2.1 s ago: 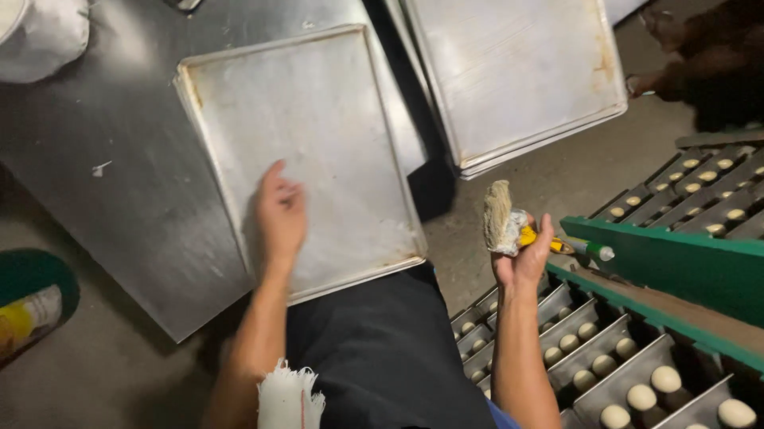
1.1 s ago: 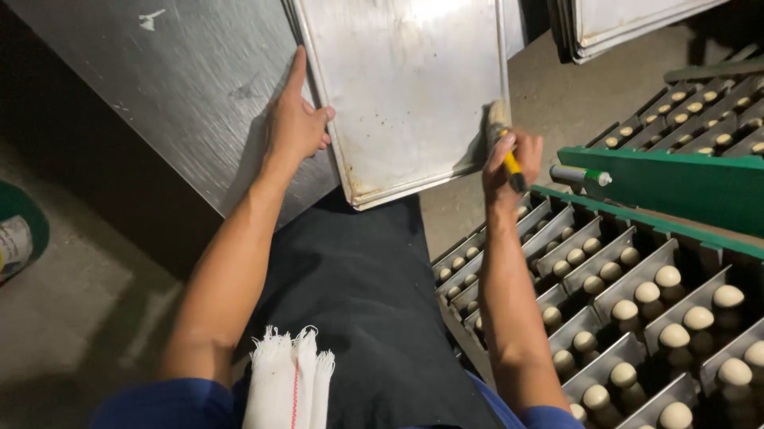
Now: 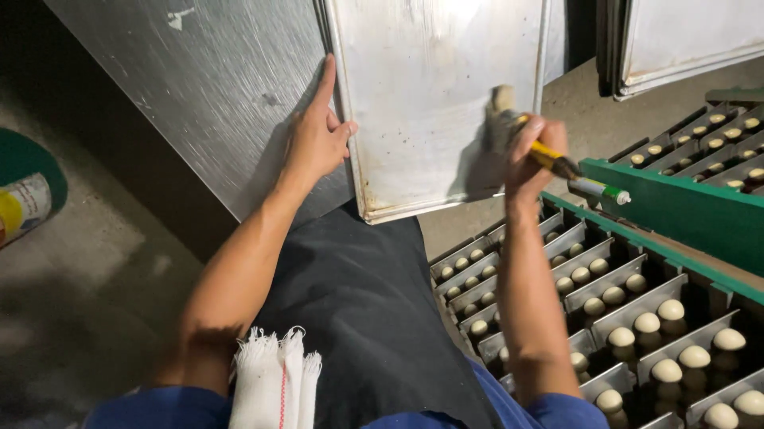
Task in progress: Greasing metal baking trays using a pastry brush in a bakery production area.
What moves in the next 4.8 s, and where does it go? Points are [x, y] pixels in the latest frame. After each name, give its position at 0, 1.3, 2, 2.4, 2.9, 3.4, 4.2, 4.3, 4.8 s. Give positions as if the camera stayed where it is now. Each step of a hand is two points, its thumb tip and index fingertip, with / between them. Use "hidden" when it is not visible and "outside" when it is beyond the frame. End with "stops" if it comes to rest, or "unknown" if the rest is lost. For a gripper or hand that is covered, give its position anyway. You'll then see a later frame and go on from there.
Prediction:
yellow-handled pastry brush: [525, 138] [450, 83] [518, 20] [379, 43] outside outside outside [489, 7] [597, 164]
metal baking tray: [439, 77] [443, 60] [441, 57] [444, 56] [442, 46] [444, 40] [440, 52] [439, 52] [407, 22]
left hand: [353, 127]/[325, 56] [351, 134]/[324, 59] [350, 133]/[323, 58] [352, 135]/[325, 62] [347, 131]/[319, 58] [351, 130]/[323, 54] [350, 131]/[322, 78] [352, 126]/[331, 93] [298, 95]/[289, 61]
right hand: [539, 121]/[523, 122] [457, 56]/[442, 61] [520, 3]/[523, 13] [377, 34]/[380, 33] outside outside outside outside [636, 145]/[612, 139]

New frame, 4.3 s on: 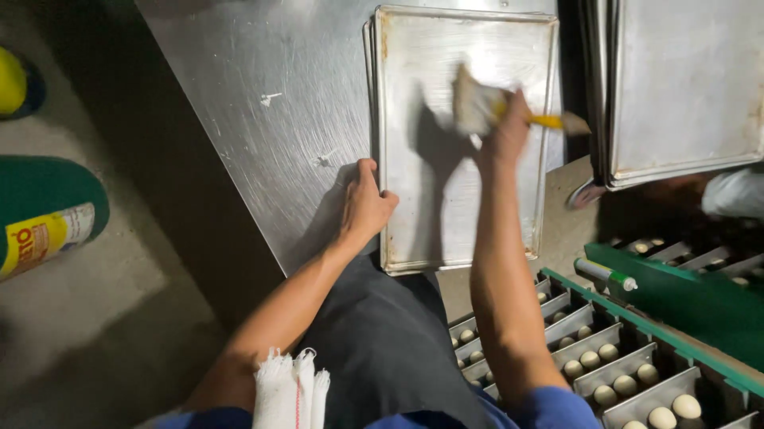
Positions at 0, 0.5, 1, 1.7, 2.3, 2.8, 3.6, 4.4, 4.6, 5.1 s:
yellow-handled pastry brush: [504, 112] [595, 241] [652, 229] [602, 96] outside outside [563, 250] [423, 258] [419, 223] [548, 199]
metal baking tray: [463, 141] [453, 118] [649, 26] [640, 115] stops
metal baking tray: hidden [534, 197] [534, 197] [484, 137] [445, 125] [472, 132] [457, 151] [455, 175] [460, 165] [465, 161]
left hand: [386, 190]/[373, 163] [354, 162]/[351, 137] [547, 86]/[539, 77] [388, 19]/[383, 27] [352, 72]/[340, 72] [352, 71]/[348, 69] [384, 177]/[373, 143] stops
right hand: [524, 93]/[505, 89] [628, 228]/[607, 221] [687, 227]/[668, 218] [638, 76]/[606, 73] outside outside [573, 239]/[565, 232] [429, 245]/[424, 237] [428, 210]/[418, 206] [563, 186]/[550, 186]

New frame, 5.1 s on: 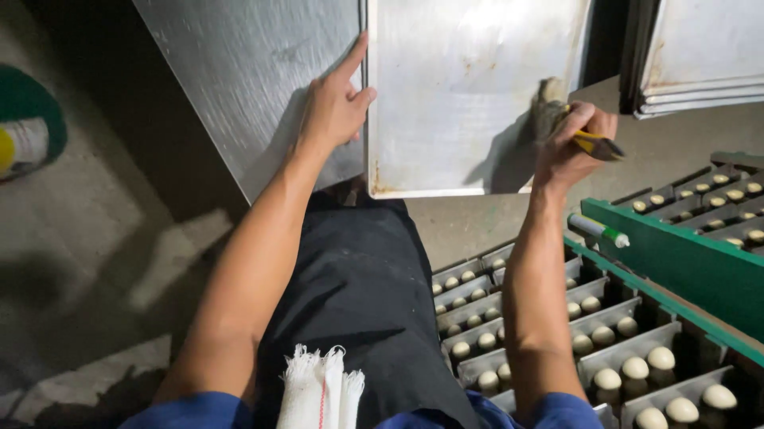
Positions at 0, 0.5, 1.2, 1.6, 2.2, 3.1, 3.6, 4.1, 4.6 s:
yellow-handled pastry brush: [571, 127] [432, 93] [601, 10] [469, 13] outside outside [567, 111] [552, 50] [746, 19]
metal baking tray: [475, 69] [476, 64] [475, 50] [477, 48] [475, 35] [482, 28] [473, 27] [454, 3] outside
left hand: [373, 94]/[363, 32] [372, 98]/[364, 37] [370, 96]/[362, 32] [369, 96]/[360, 33] [369, 93]/[358, 31] [370, 92]/[361, 34] [368, 129]/[360, 92] [343, 77]/[332, 78] [444, 39]/[435, 52]
right hand: [593, 110]/[575, 111] [433, 75]/[432, 68] outside outside outside outside [618, 77]/[585, 88] [596, 6]/[555, 33] outside

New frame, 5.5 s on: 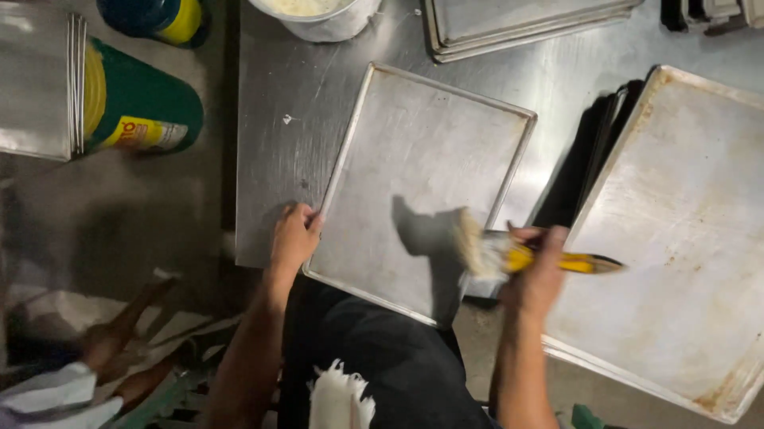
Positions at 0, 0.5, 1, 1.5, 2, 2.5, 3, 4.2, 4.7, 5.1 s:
yellow-handled pastry brush: [516, 256] [491, 242] [329, 272] [417, 296] [459, 333] [440, 316] [313, 271] [423, 230] [355, 188] [433, 204]
metal baking tray: [420, 191] [407, 198] [403, 205] [403, 205] [399, 215] [401, 213] [391, 205] [386, 199] stops
left hand: [320, 216]/[310, 210] [337, 235]/[331, 232] [178, 284]/[180, 278] [198, 287]/[209, 274] [346, 209]/[337, 175] [350, 209]/[344, 163] [347, 210]/[340, 163] [329, 210]/[327, 180] [327, 211]/[322, 174] [329, 213]/[326, 172]
right hand: [562, 234]/[527, 238] [524, 229]/[500, 231] [346, 257]/[331, 259] [443, 294]/[424, 285] [464, 327]/[461, 321] [445, 311]/[449, 305] [319, 263]/[323, 256] [425, 228]/[425, 223] [359, 170]/[358, 170] [443, 187]/[436, 188]

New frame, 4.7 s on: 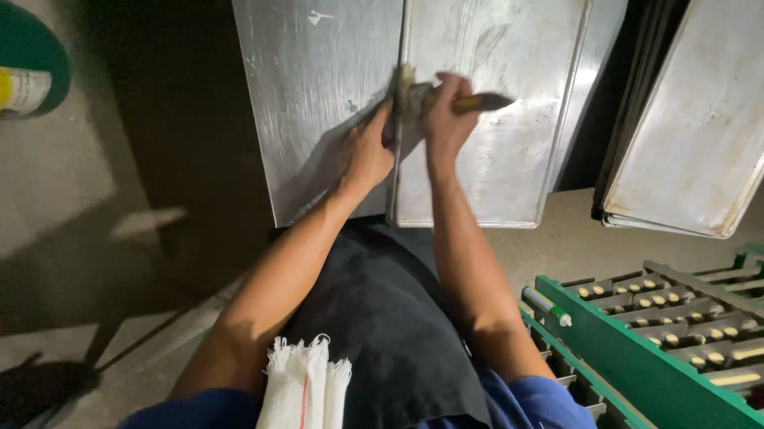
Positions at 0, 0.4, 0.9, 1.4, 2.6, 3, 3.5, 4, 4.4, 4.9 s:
yellow-handled pastry brush: [439, 100] [519, 106] [546, 62] [446, 31] outside [530, 6] outside [566, 108] [562, 183] [523, 231]
metal baking tray: [487, 101] [488, 100] [493, 98] [499, 96] [497, 91] [495, 93] [499, 93] [507, 104] [493, 117] [432, 185]
left hand: [394, 137]/[388, 91] [393, 140]/[387, 89] [395, 138]/[391, 86] [395, 142]/[390, 92] [389, 143]/[384, 91] [391, 143]/[386, 93] [391, 142]/[386, 94] [391, 168]/[386, 144] [387, 214]/[383, 207] [347, 268]/[340, 235]
right hand: [448, 75]/[437, 77] [536, 83]/[518, 88] [551, 46]/[550, 43] outside/[437, 7] outside outside outside unknown

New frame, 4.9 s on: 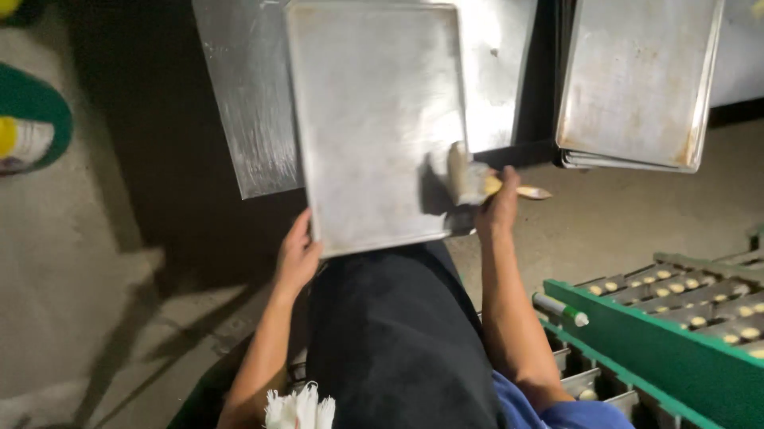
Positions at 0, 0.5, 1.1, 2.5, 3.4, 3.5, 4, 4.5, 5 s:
yellow-handled pastry brush: [489, 184] [543, 179] [730, 124] [673, 135] [226, 139] [177, 118] outside outside outside
metal baking tray: [382, 129] [474, 116] [716, 54] [683, 53] hidden hidden hidden hidden hidden
left hand: [320, 240]/[310, 208] [385, 239]/[374, 202] [565, 135]/[562, 102] [369, 295]/[354, 287] [262, 329]/[253, 330] [262, 335]/[257, 337] [99, 292]/[97, 299] outside outside
right hand: [509, 168]/[491, 170] [576, 157]/[545, 165] outside/[738, 114] [701, 122]/[666, 106] [213, 114]/[202, 127] [162, 88]/[147, 102] outside outside outside

